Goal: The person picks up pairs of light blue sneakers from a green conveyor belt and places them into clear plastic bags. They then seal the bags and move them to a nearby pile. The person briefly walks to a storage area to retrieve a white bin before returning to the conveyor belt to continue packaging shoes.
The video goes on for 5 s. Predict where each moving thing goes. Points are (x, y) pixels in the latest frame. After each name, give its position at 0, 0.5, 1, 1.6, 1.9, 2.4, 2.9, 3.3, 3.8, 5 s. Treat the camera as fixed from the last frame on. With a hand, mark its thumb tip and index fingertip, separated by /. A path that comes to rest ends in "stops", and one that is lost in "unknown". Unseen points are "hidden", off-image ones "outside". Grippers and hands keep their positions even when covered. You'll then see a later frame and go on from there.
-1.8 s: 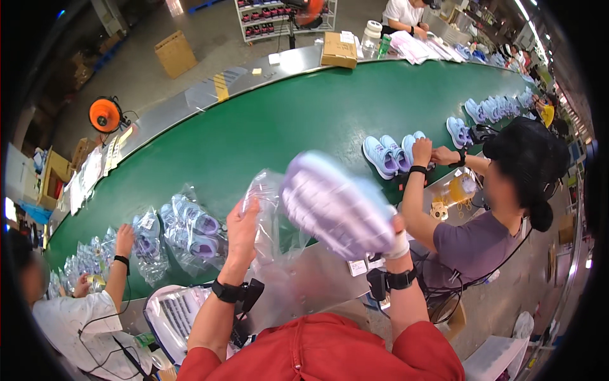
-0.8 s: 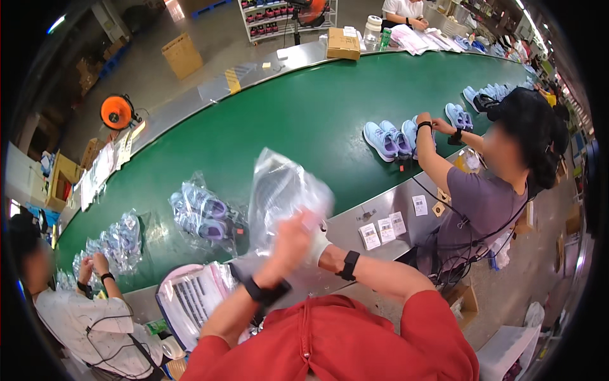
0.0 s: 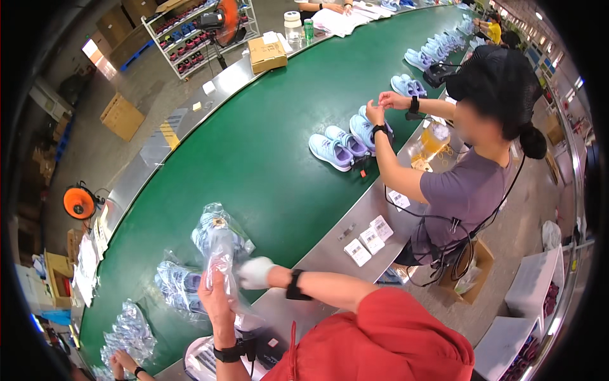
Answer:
bunch of clear plastic bags: (226, 276) (253, 275) (306, 260) (252, 256) (269, 242) (259, 264) (270, 233) (266, 273) (299, 248) (277, 267)
pair of light blue sneakers: (337, 149) (337, 149) (337, 149) (337, 149) (322, 158) (287, 199) (297, 272) (265, 279) (269, 282) (216, 240)
left hand: (215, 270)/(220, 272) (215, 269)/(217, 259) (313, 302)/(310, 300) (220, 251)/(220, 244) (241, 242)/(238, 231) (222, 249)/(224, 242) (276, 233)/(277, 232) (305, 295)/(303, 290) (309, 281)/(311, 275) (233, 267)/(233, 261)
right hand: (242, 283)/(246, 279) (293, 257)/(296, 248) (291, 267)/(288, 259) (289, 196)/(288, 190) (329, 189)/(332, 177) (323, 182)/(309, 197) (299, 298)/(300, 287) (281, 290)/(284, 286) (279, 310)/(278, 306) (320, 251)/(320, 238)

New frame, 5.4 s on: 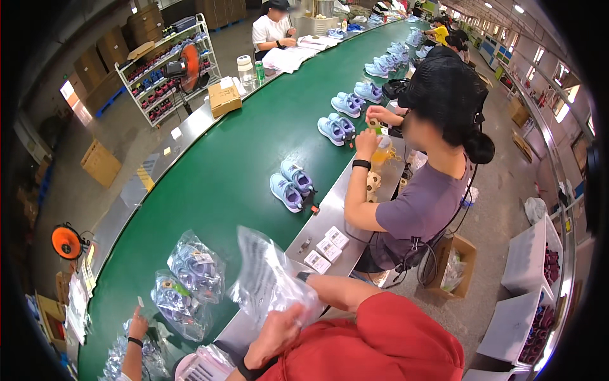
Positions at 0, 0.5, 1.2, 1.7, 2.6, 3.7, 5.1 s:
bunch of clear plastic bags: (269, 281) (228, 268) (230, 272) (224, 272) (202, 260) (261, 263) (233, 270)
pair of light blue sneakers: (292, 186) (292, 186) (266, 211) (247, 269) (187, 300) stops
pair of light blue sneakers: (336, 129) (336, 129) (336, 129) (336, 129) (336, 129) (336, 129) (260, 206)
left hand: (289, 310)/(290, 308) (201, 270)/(203, 270) (201, 268)/(204, 268) (249, 282)/(249, 273) (221, 278)/(219, 277) (279, 308)/(280, 306) (202, 260)/(206, 265)
right hand: (255, 285)/(247, 273) (247, 234)/(247, 235) (277, 220)/(278, 218) (263, 304)/(267, 294) (209, 290)/(209, 287) (253, 277)/(251, 275) (303, 189)/(275, 200)

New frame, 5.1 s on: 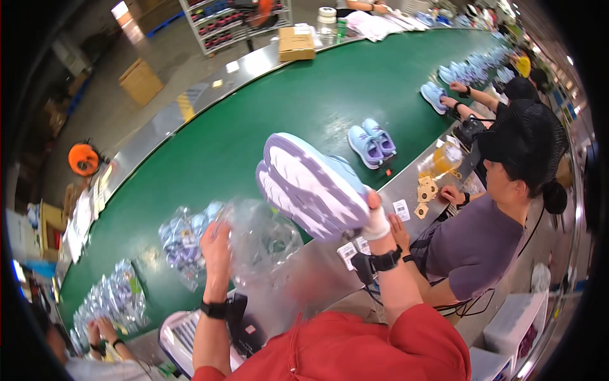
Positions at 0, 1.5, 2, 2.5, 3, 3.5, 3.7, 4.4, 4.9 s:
bunch of clear plastic bags: (259, 243) (276, 246) (269, 284) (269, 242) (249, 233) (281, 260) (294, 255) (260, 238) (280, 231)
pair of light blue sneakers: (312, 186) (266, 268) (292, 238) (213, 231) stops
pair of light blue sneakers: (372, 143) (372, 143) (372, 143) (372, 143) (372, 143) (372, 143) (372, 143) (372, 143) (344, 163)
left hand: (227, 224)/(230, 230) (277, 242)/(276, 240) (276, 298)/(279, 294) (295, 265)/(294, 259) (240, 240)/(243, 237) (232, 239)/(236, 243) (273, 254)/(276, 256) (235, 222)/(237, 229) (252, 227)/(253, 232)
right hand: (373, 194)/(333, 187) (275, 294)/(273, 288) (277, 269)/(282, 267) (241, 262)/(240, 256) (269, 259)/(275, 257) (308, 240)/(313, 229) (279, 258)/(279, 251) (300, 222)/(293, 218) (334, 191)/(343, 185)

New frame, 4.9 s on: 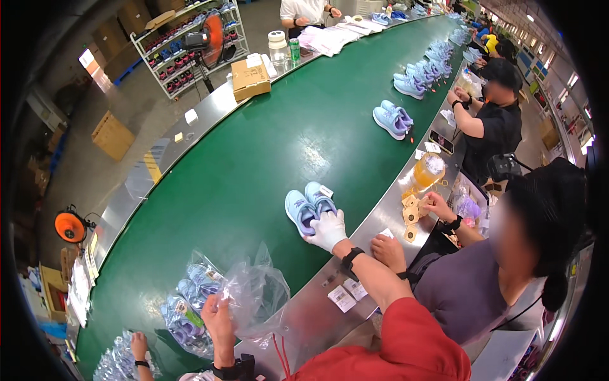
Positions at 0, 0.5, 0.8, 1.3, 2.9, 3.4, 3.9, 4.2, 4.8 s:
bunch of clear plastic bags: (255, 297) (235, 312) (245, 291) (257, 312) (283, 311) (241, 314) (276, 304) (276, 295) (275, 330)
pair of light blue sneakers: (310, 209) (259, 330) (268, 327) (261, 299) (209, 289) stops
pair of light blue sneakers: (392, 119) (392, 119) (392, 119) (392, 119) (392, 119) (392, 119) (379, 131) (376, 132) (349, 176)
left hand: (226, 298)/(228, 303) (210, 309)/(213, 310) (246, 291)/(248, 288) (293, 352)/(295, 347) (304, 372)/(307, 371) (210, 304)/(214, 312) (254, 283)/(255, 290) (256, 275)/(259, 279) (230, 320)/(236, 324)
right hand: (307, 237)/(316, 227) (280, 332)/(286, 324) (287, 357)/(284, 345) (263, 336)/(262, 330) (275, 303)/(264, 300) (252, 279)/(244, 282) (388, 155)/(392, 147) (383, 159)/(390, 151) (340, 185)/(349, 177)

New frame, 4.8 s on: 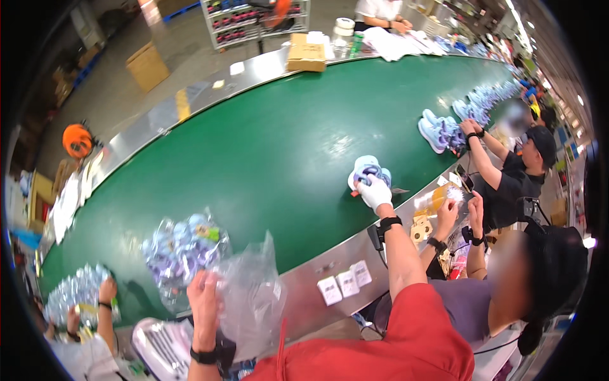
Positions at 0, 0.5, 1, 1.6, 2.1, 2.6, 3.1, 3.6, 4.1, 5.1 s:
bunch of clear plastic bags: (249, 300) (215, 318) (224, 319) (236, 284) (150, 362) (190, 350) (196, 356) stops
pair of light blue sneakers: (369, 175) (247, 321) (235, 326) (232, 255) (223, 230) (223, 230) (223, 230) (223, 230) hidden hidden
left hand: (213, 275)/(217, 281) (202, 274)/(208, 278) (284, 318)/(282, 313) (303, 315)/(297, 310) (107, 357)/(109, 354) (223, 352)/(220, 350) (153, 355)/(153, 354) (255, 350)/(231, 355) outside outside
right hand: (356, 182)/(366, 178) (280, 331)/(283, 312) (267, 355)/(261, 345) (247, 311)/(247, 306) (265, 306)/(269, 304) (285, 318)/(285, 314) (310, 324)/(308, 320) (327, 311)/(327, 308) (338, 363)/(338, 359) outside

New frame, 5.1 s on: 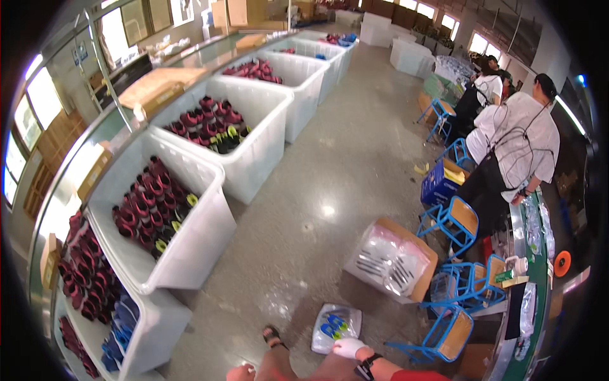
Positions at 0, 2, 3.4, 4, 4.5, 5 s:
left hand: (258, 374)/(255, 372) (352, 67)/(353, 70) (334, 30)/(334, 32) (299, 21)/(298, 22) (264, 25)/(264, 26) (234, 25)/(234, 27)
right hand: (336, 348)/(336, 348) (364, 71)/(363, 73) (339, 34)/(339, 35) (310, 30)/(312, 31) (267, 27)/(267, 28) (231, 29)/(230, 30)

